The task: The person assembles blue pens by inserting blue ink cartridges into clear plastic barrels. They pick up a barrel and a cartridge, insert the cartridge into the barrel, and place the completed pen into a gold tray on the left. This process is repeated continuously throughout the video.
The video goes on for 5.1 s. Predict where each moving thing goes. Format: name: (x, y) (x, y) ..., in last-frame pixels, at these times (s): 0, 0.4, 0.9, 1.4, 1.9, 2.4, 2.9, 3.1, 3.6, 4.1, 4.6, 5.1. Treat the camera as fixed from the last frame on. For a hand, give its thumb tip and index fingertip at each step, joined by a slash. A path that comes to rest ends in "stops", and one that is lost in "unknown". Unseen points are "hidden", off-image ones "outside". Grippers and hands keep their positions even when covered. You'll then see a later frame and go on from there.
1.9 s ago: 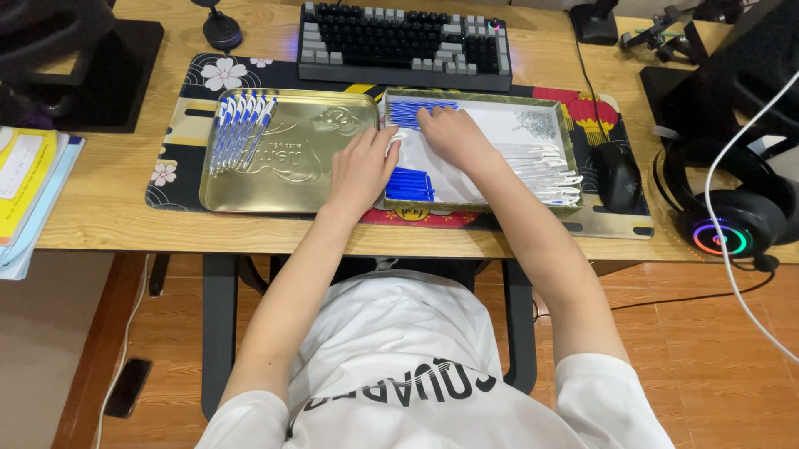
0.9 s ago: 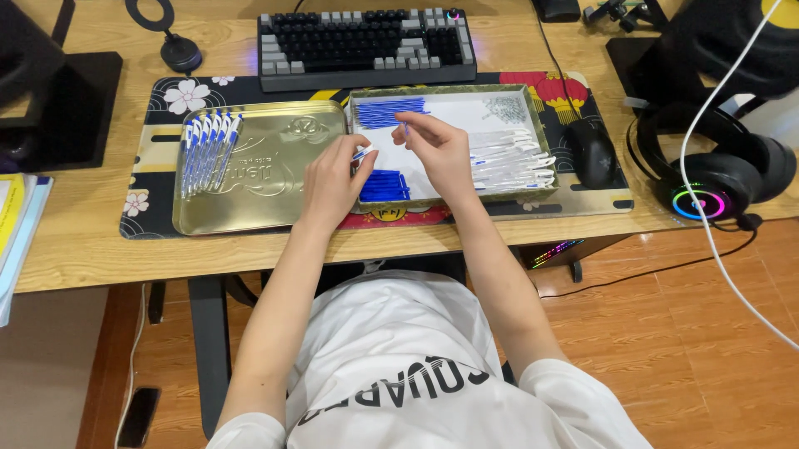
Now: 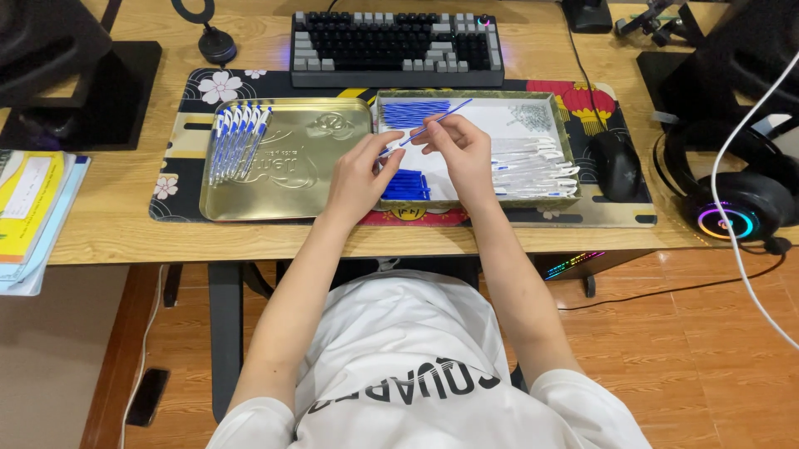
clear pen barrel with white clip: (387, 150) (383, 147) (376, 137) (376, 140) (373, 142) (376, 143) (384, 142) (383, 144) (383, 146) (382, 146) (383, 145) (380, 138)
blue pen plunger: hidden hidden hidden hidden (409, 118) (434, 109) (425, 114) (424, 116) (420, 120) (415, 123) (412, 124) (408, 126)
left hand: (401, 152)/(404, 137) (395, 149)/(398, 133) (387, 139)/(381, 126) (389, 141)/(381, 128) (387, 143)/(379, 131) (382, 148)/(382, 135) (384, 149)/(385, 137) (384, 150)/(386, 140) (383, 151)/(386, 141) (383, 151)/(385, 141) (384, 150)/(386, 141) (385, 143)/(381, 132)
right hand: (430, 125)/(425, 121) (434, 121)/(430, 125) (406, 148)/(402, 143) (390, 167)/(388, 162) (413, 124)/(403, 105) (433, 100)/(443, 95) (430, 102)/(440, 99) (428, 104)/(438, 100) (422, 108)/(432, 108) (427, 108)/(429, 109) (418, 114)/(421, 117) (408, 126)/(407, 119)

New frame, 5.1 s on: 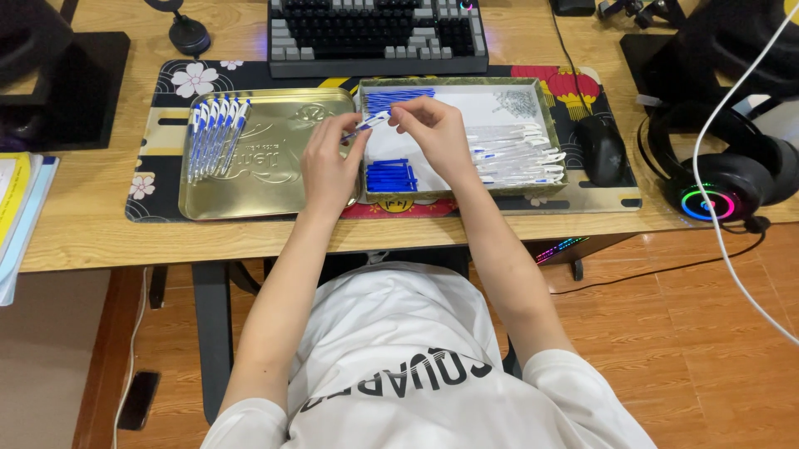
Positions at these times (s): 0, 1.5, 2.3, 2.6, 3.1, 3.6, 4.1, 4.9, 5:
clear pen barrel with white clip: (362, 126) (373, 133) (377, 135) (373, 134) (370, 129) (369, 130) (367, 133) (370, 137) (374, 138)
left hand: (368, 131)/(363, 119) (382, 138)/(370, 130) (383, 138)/(371, 129) (382, 136)/(365, 111) (379, 135)/(364, 121) (378, 135)/(366, 127) (377, 138)/(363, 123) (380, 140)/(370, 133) (381, 140)/(371, 135)
right hand: (391, 112)/(389, 105) (398, 143)/(407, 181) (420, 135)/(407, 119) (411, 140)/(400, 122) (387, 152)/(400, 183) (416, 137)/(403, 123) (409, 145)/(397, 124) (436, 138)/(414, 135) (434, 139)/(413, 137)

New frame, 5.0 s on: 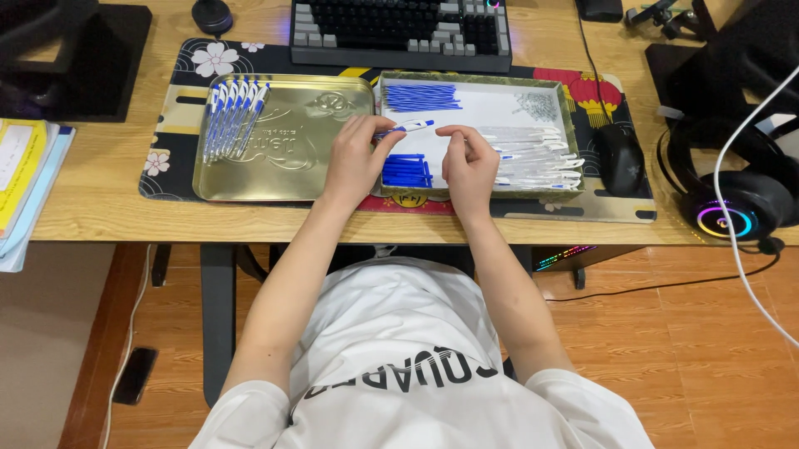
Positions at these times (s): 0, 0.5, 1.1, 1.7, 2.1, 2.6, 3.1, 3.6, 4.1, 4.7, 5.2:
clear pen barrel with white clip: (396, 130) (389, 156) (380, 172) (375, 172) (379, 161) (304, 100) (270, 91) (270, 82) (269, 94) (268, 108) (268, 108)
left hand: (403, 133)/(393, 126) (396, 162)/(384, 143) (390, 179)/(378, 157) (388, 176)/(380, 166) (376, 168)/(380, 154) (301, 127)/(311, 107) (281, 120)/(268, 105) (295, 110)/(270, 88) (295, 94)/(265, 74) (251, 106)/(260, 81) (250, 106)/(276, 87)
right hand: (457, 135)/(436, 131) (439, 177)/(428, 148) (423, 187)/(412, 155) (444, 179)/(426, 173) (422, 193)/(408, 190) (420, 194)/(404, 190) stops

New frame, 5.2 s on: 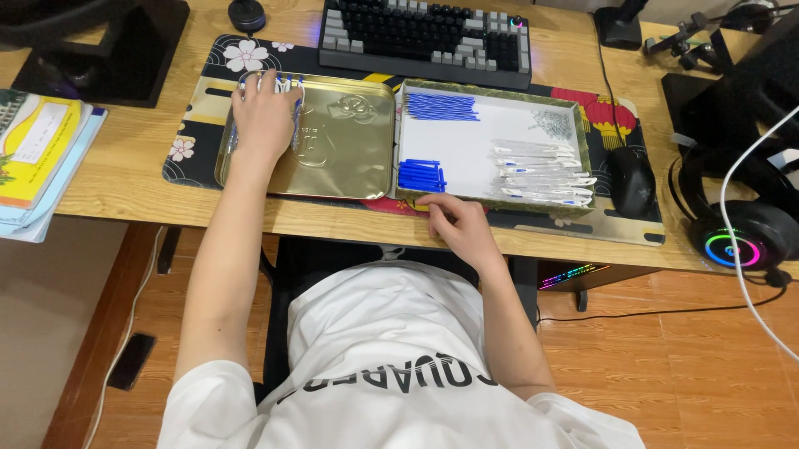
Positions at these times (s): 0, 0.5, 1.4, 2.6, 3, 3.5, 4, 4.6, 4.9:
clear pen barrel with white clip: hidden hidden hidden (520, 118) (491, 127) (353, 119) (360, 124) (383, 135) (398, 150)
left hand: (275, 108)/(301, 92) (277, 111)/(301, 103) (301, 110)/(310, 70) (356, 148)/(366, 134) (407, 155)/(412, 152) (355, 114)/(361, 112) (367, 133)/(366, 122) (384, 141)/(389, 128) (395, 150)/(400, 138)
right hand: (433, 206)/(416, 205) (426, 211)/(408, 211) outside (524, 121)/(520, 116) (481, 126)/(484, 111) (477, 121)/(468, 117) (558, 126)/(557, 127) (522, 120)/(524, 117) (493, 114)/(492, 95)

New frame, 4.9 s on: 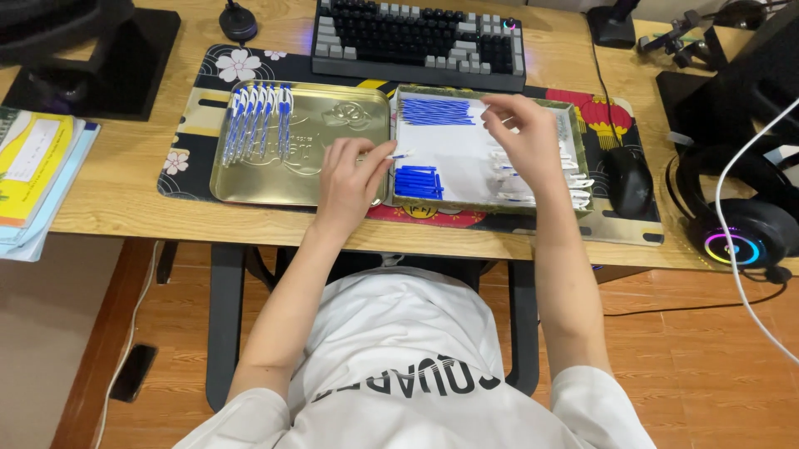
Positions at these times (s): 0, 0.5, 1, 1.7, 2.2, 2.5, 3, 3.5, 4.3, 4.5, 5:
small metal spring: (484, 111) (433, 149) (421, 152) (416, 151) hidden hidden hidden hidden hidden hidden hidden
thin blue ink cartridge: hidden hidden hidden hidden hidden hidden hidden hidden (466, 115) (464, 115) (490, 95)
right hand: (485, 118)/(483, 99) (431, 150)/(437, 144) (419, 154)/(424, 149) (417, 154)/(419, 144) (426, 147)/(423, 135) (458, 99)/(453, 93) (435, 116)/(435, 117) (434, 115)/(431, 112) (474, 118)/(461, 97) (462, 109)/(453, 101) (468, 108)/(476, 92)

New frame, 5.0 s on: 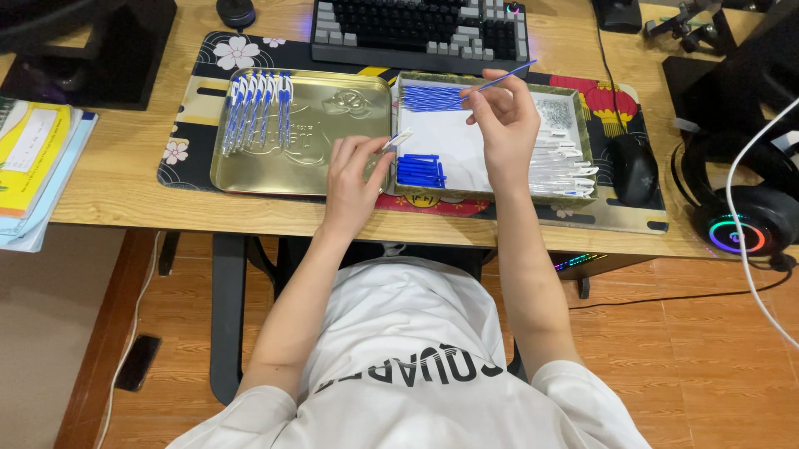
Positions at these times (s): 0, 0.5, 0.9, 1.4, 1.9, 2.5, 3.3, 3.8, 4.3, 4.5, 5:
clear pen barrel with white clip: (390, 145) (395, 147) (395, 145) (400, 143) (388, 149) (394, 109) (390, 115) stops
thin blue ink cartridge: (497, 80) (473, 102) (459, 115) (434, 128) hidden hidden hidden hidden hidden hidden hidden
blue pen plunger: hidden hidden hidden hidden hidden (425, 151) (454, 98) (453, 100) (441, 101) (438, 104) (432, 107)
left hand: (390, 156)/(387, 140) (392, 156)/(391, 142) (391, 155)/(392, 141) (393, 154)/(394, 142) (393, 152)/(393, 142) (394, 117)/(395, 105) (391, 124)/(389, 113) stops
right hand: (474, 93)/(482, 77) (473, 102)/(471, 94) (464, 111)/(457, 108) (435, 128)/(435, 126) (427, 150)/(426, 143) (432, 153)/(429, 150) (451, 99)/(445, 94) (459, 93)/(454, 89) (458, 93)/(451, 88) (455, 93)/(448, 88) (448, 99)/(446, 98)

